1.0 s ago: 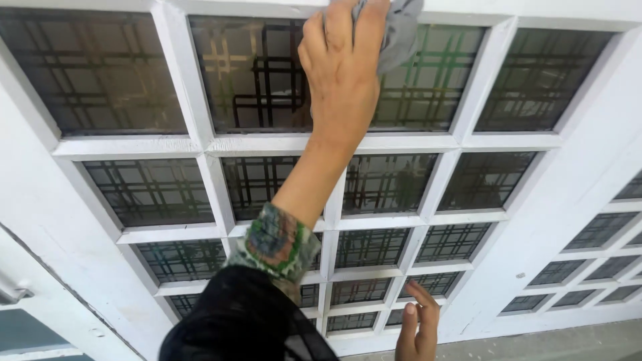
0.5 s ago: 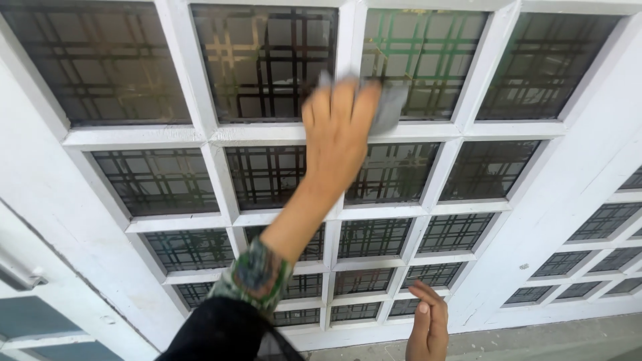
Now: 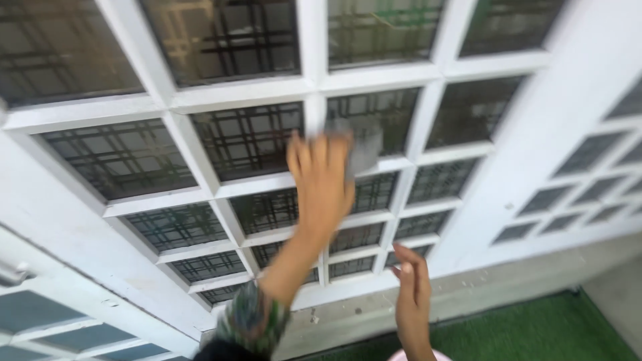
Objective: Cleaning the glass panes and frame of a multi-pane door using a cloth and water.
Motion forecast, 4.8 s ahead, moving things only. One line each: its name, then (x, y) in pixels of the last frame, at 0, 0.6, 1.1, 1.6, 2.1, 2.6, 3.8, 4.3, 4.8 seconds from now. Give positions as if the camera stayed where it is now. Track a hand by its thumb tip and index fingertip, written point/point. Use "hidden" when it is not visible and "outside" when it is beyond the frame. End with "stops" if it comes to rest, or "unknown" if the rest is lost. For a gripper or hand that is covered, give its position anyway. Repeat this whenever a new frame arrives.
grey cleaning cloth: (358, 146) (459, 140) (395, 166) (420, 179) (316, 184) (302, 193) (194, 256) (213, 303) (241, 253)
left hand: (342, 178)/(348, 135) (323, 214)/(322, 176) (307, 192)/(309, 176) (311, 177)/(316, 160) (284, 237)/(280, 220) (234, 270)/(232, 253) (184, 269)/(181, 247) (213, 314)/(213, 294) (89, 277)/(60, 260)
right hand: (408, 262)/(396, 250) (459, 148)/(484, 129) (394, 193)/(397, 158) (424, 177)/(436, 164) (313, 206)/(325, 167) (303, 201)/(307, 177) (190, 352)/(198, 328) (222, 321)/(220, 302) (246, 248)/(252, 248)

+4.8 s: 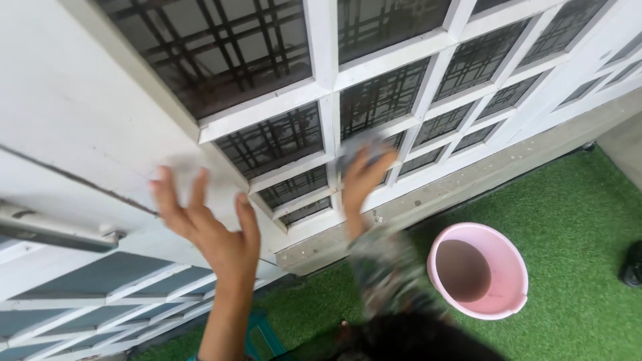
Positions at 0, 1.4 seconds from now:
grey cleaning cloth: (360, 152) (268, 190)
left hand: (237, 190)/(200, 172) (225, 160)/(183, 138)
right hand: (366, 147)/(373, 145) (271, 194)/(279, 185)

